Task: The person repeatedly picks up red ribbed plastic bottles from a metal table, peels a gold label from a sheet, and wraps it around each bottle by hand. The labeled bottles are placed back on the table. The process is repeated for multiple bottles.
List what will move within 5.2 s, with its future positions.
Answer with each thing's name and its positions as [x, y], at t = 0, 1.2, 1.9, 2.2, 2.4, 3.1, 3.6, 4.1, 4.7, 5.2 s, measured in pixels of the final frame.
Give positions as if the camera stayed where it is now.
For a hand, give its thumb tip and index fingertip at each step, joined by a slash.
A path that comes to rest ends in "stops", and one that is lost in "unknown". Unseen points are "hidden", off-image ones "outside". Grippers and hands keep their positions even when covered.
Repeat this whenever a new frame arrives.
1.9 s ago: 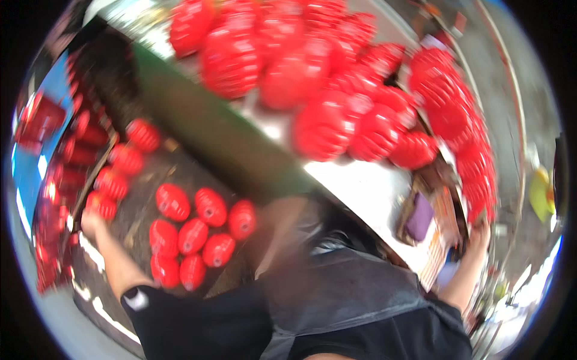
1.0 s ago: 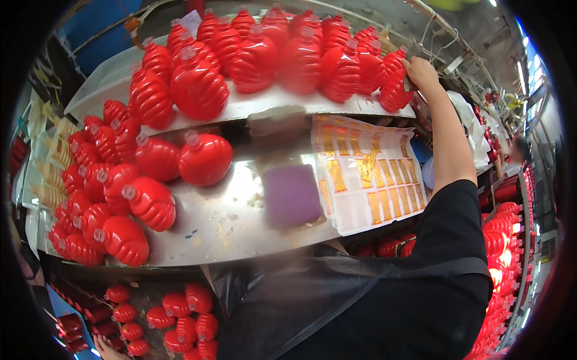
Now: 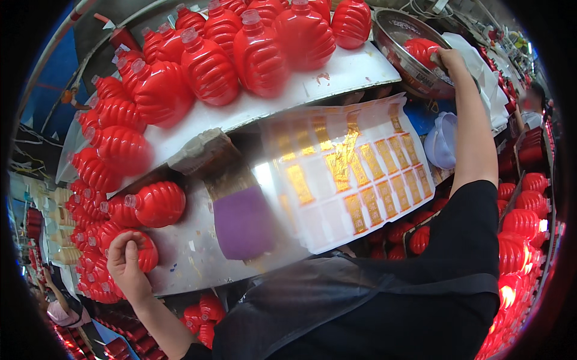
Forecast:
red ribbed plastic bottle: [424, 54] [418, 53] [236, 187] [238, 186] [234, 187] [229, 192] [234, 190] [231, 193] stops
gold label with red characters: [300, 184] [300, 184] [303, 182] [320, 210] [326, 220] [209, 184] [225, 197] [228, 192] stops
dark brown flat scraper: hidden [487, 69] [337, 222] [324, 223] [313, 223] [259, 225] [263, 212] [268, 201] [281, 217] [280, 218]
left hand: [130, 240]/[131, 233] [197, 220]/[189, 195] [205, 196]/[202, 167] [208, 193]/[199, 168] [236, 213]/[195, 174] [237, 221]/[185, 174] [224, 185]/[196, 162] [243, 208]/[190, 174] [221, 203]/[200, 177] [226, 200]/[201, 175]
right hand: [434, 47]/[437, 55] [460, 7]/[453, 8] [312, 199]/[306, 190] [331, 240]/[326, 221] [335, 247]/[326, 235] [235, 197]/[223, 196] [250, 229]/[235, 218] [231, 181]/[215, 163] [240, 200]/[225, 155] [239, 201]/[222, 153]

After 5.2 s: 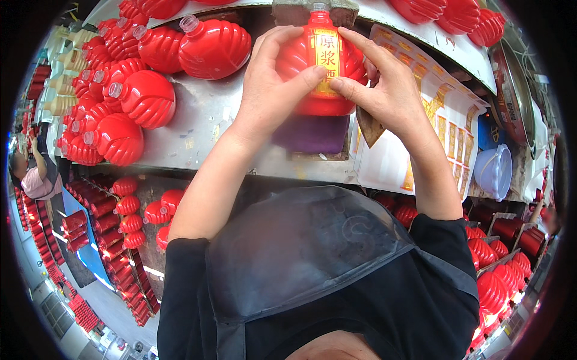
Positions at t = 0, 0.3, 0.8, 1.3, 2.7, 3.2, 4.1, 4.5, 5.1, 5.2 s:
red ribbed plastic bottle: [320, 67] [320, 68] [319, 69] [320, 69] [325, 71] [324, 75] [327, 86] [322, 74] stops
gold label with red characters: [326, 61] [326, 61] [324, 62] [326, 63] [326, 72] [330, 80] [331, 97] [324, 72] stops
dark brown flat scraper: [370, 125] [370, 125] [374, 100] [382, 68] [335, 22] [327, 26] [349, 39] [312, 134] [314, 118] [311, 126]
left hand: [322, 73]/[300, 35] [322, 73]/[300, 36] [321, 73]/[296, 36] [321, 76]/[297, 37] [320, 57]/[297, 21] [334, 62]/[305, 13] [337, 54]/[319, 14] [316, 22]/[305, 19] [297, 23]/[305, 23] [297, 22]/[306, 23]
right hand: [335, 82]/[343, 28] [335, 82]/[343, 28] [336, 49]/[324, 26] [364, 7]/[347, 1] [344, 20]/outside [333, 22]/[320, 1] [360, 42]/[355, 14] [337, 125]/[328, 121] [339, 126]/[330, 115] [336, 128]/[326, 115]

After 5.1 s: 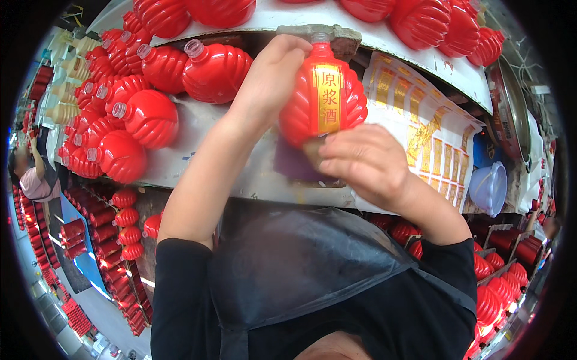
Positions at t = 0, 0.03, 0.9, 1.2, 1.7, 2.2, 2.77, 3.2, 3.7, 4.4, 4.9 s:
red ribbed plastic bottle: [324, 99] [324, 99] [327, 115] [326, 115] [328, 130] [331, 134] [127, 221] [145, 202] [146, 204] [140, 206] [140, 206]
red ribbed plastic bottle: [460, 34] [460, 34] [460, 34] [460, 34] [460, 34] [460, 34] [460, 34] [460, 34] [460, 34] [462, 44] [527, 114]
gold label with red characters: [328, 99] [329, 101] [335, 129] [334, 127] hidden hidden [120, 214] hidden hidden hidden hidden
dark brown flat scraper: [315, 151] [312, 159] [363, 88] [362, 72] [334, 133] [426, 71] [414, 23] [443, 56] [492, 116] [494, 64] hidden
left hand: [300, 50]/[308, 50] [300, 50]/[308, 50] [303, 68]/[313, 63] [304, 69]/[312, 63] [346, 70]/[341, 49] [291, 147]/[276, 135] [114, 222]/[119, 229] [135, 204]/[138, 208] [133, 204]/[134, 208] [107, 202]/[107, 199] [136, 225]/[134, 225]
right hand: [338, 158]/[330, 149] [336, 161]/[326, 150] [368, 86]/[367, 54] [368, 77]/[367, 56] [356, 150]/[343, 136] [438, 65]/[435, 42] [419, 4]/outside [447, 44]/[434, 34] [497, 84]/[489, 89] [485, 26]/[487, 32] [545, 129]/[539, 126]

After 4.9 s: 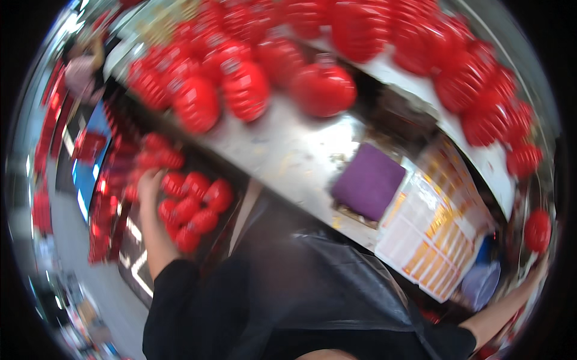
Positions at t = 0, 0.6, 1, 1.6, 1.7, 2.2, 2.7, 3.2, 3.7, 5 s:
red ribbed plastic bottle: [537, 231] hidden hidden [540, 214] [544, 218] hidden [448, 200] [390, 151] [394, 152] [386, 146]
red ribbed plastic bottle: [197, 185] [197, 185] [197, 185] [197, 185] [196, 184] [199, 183] [192, 192] [252, 144] [302, 126] [302, 126]
red ribbed plastic bottle: [217, 195] [217, 195] [217, 195] [217, 195] [222, 193] [222, 197] [205, 226] [215, 188] [244, 141] [244, 141]
dark brown flat scraper: hidden hidden hidden hidden hidden hidden hidden [441, 148] [443, 150] [422, 210]
left hand: [160, 171]/[156, 170] [208, 198]/[202, 196] [216, 189]/[202, 187] [210, 180]/[200, 180] [199, 181]/[190, 185] [190, 181]/[191, 179] [178, 194]/[174, 189] [227, 142]/[230, 126] [272, 103]/[277, 86] [397, 140]/[383, 105]

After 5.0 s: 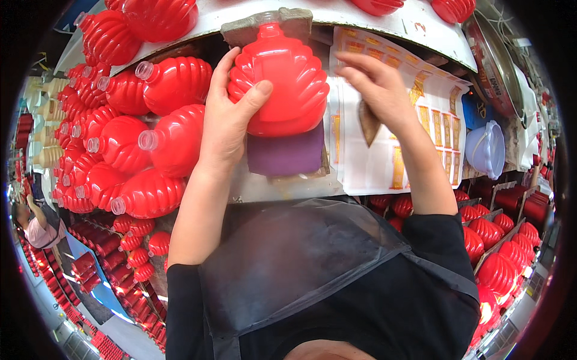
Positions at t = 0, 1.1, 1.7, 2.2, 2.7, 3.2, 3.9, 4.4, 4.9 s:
gold label with red characters: [398, 167] [374, 128] [284, 69] [286, 78] stops
dark brown flat scraper: [369, 121] [410, 162] [375, 139] [333, 115] [356, 117] [340, 141] [354, 128] [343, 133] [344, 132]
left hand: [272, 79]/[242, 51] [277, 91]/[240, 56] [284, 63]/[251, 42] [297, 109]/[245, 54] [265, 90]/[244, 54] [283, 88]/[249, 52] [277, 86]/[246, 50] [283, 87]/[247, 51] [286, 89]/[246, 52]
right hand: [344, 78]/[337, 60] [377, 118]/[374, 130] [315, 126]/[294, 98] [298, 76]/[283, 46] [302, 69]/[292, 34] [296, 97]/[302, 39] [307, 75]/[301, 38] [295, 88]/[297, 34] [295, 89]/[297, 35]

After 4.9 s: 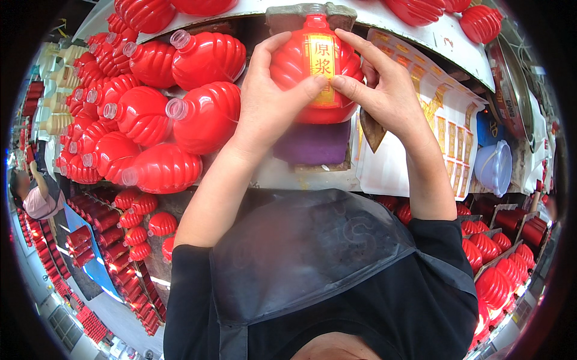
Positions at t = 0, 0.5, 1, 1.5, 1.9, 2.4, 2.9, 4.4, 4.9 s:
red ribbed plastic bottle: [316, 74] [317, 73] [318, 76] [318, 80] [321, 74] [321, 80] [322, 79] [327, 94] [320, 88]
gold label with red characters: [322, 68] [321, 71] [325, 73] [325, 85] [324, 73] [325, 78] [323, 75] [329, 111] [322, 92]
dark brown flat scraper: [372, 129] [379, 122] [376, 114] [333, 54] [302, 135] [310, 29] [343, 24] [344, 59] [323, 90]
left hand: [323, 79]/[286, 38] [325, 84]/[286, 42] [327, 90]/[288, 43] [326, 92]/[288, 42] [279, 40]/[288, 29] [312, 62]/[288, 22] [313, 41]/[297, 32] [334, 89]/[309, 21] [310, 38]/[310, 24]
right hand: [332, 81]/[339, 30] [349, 67]/[338, 31] [339, 76]/[326, 42] [341, 37]/[331, 15] [330, 137]/[317, 127] [313, 19]/[301, 2] [353, 24]/[349, 5] [352, 57]/[345, 25] [347, 110]/[336, 105]

